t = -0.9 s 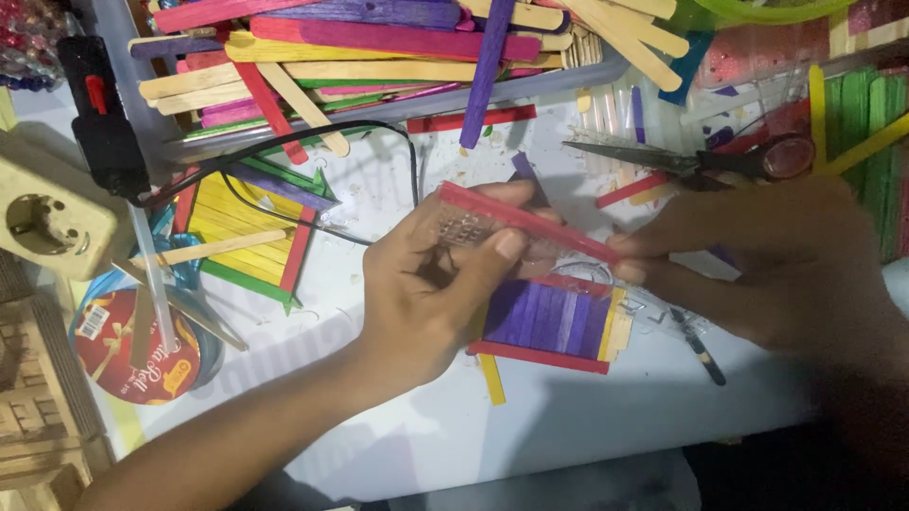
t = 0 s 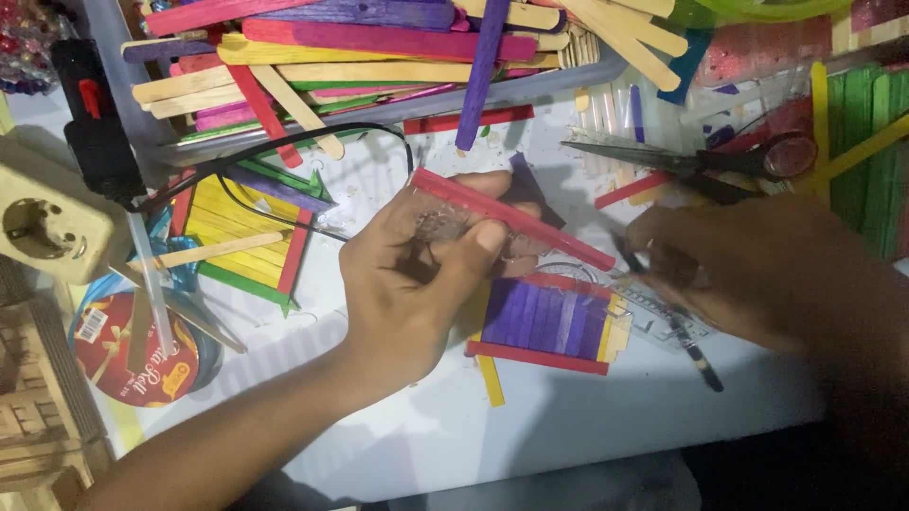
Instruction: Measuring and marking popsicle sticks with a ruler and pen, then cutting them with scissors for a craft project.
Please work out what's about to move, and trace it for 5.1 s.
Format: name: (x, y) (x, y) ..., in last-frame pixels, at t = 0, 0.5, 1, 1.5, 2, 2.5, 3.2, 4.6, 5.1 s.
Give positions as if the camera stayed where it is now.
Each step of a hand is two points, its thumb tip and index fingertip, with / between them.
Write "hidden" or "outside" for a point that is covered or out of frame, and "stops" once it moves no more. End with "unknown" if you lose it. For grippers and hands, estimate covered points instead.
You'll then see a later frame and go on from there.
red popsicle stick: (513, 219) (507, 220) (503, 216) (489, 212) (485, 206) (494, 207) stops
clear plastic stencil ruler: (551, 270) (547, 269) (542, 262) (517, 250) (511, 242) (529, 243) stops
black pencil: (668, 312) (667, 295) (667, 268) (667, 222) (695, 217) (700, 238) (691, 244) stops
left hand: (490, 236)/(499, 185) (484, 234)/(495, 186) (483, 233)/(494, 191) (470, 225)/(484, 182) (465, 225)/(476, 175) (473, 218)/(478, 176) stops

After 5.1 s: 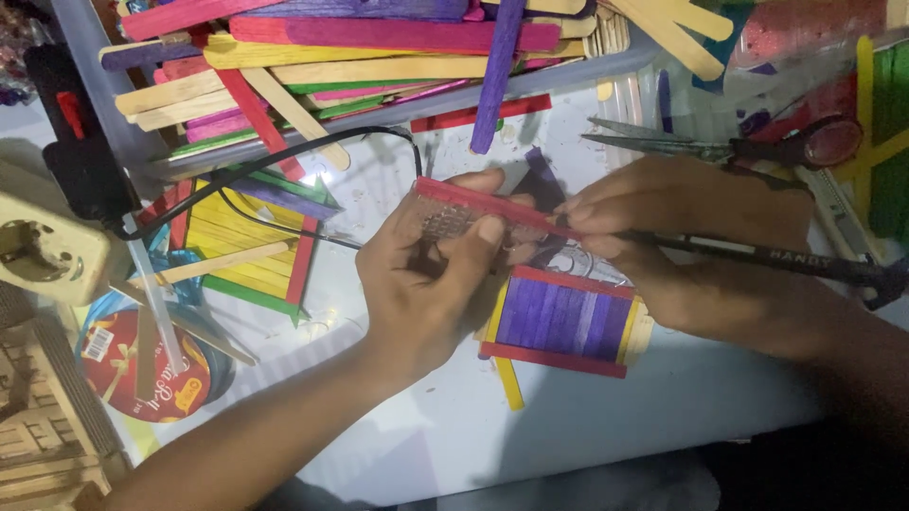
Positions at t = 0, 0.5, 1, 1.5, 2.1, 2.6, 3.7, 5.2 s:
red popsicle stick: (511, 212) (512, 211) (511, 211) (512, 211) (514, 211) (515, 210) (519, 226) (532, 235)
clear plastic stencil ruler: (547, 248) (548, 248) (549, 249) (550, 248) (550, 249) (553, 248) (562, 253) (590, 229)
black pencil: (731, 251) (733, 251) (733, 256) (734, 256) (737, 253) (737, 259) (653, 295) (695, 225)
left hand: (490, 226)/(494, 176) (490, 229)/(495, 176) (490, 228)/(493, 177) (490, 229)/(495, 175) (492, 228)/(497, 175) (491, 230)/(496, 177) (495, 242)/(484, 184) (506, 261)/(521, 214)
right hand: (586, 237)/(576, 231) (586, 239)/(576, 231) (588, 248)/(579, 229) (588, 246)/(575, 227) (585, 239)/(575, 227) (587, 235)/(575, 226) (591, 250)/(583, 223) (768, 209)/(724, 155)

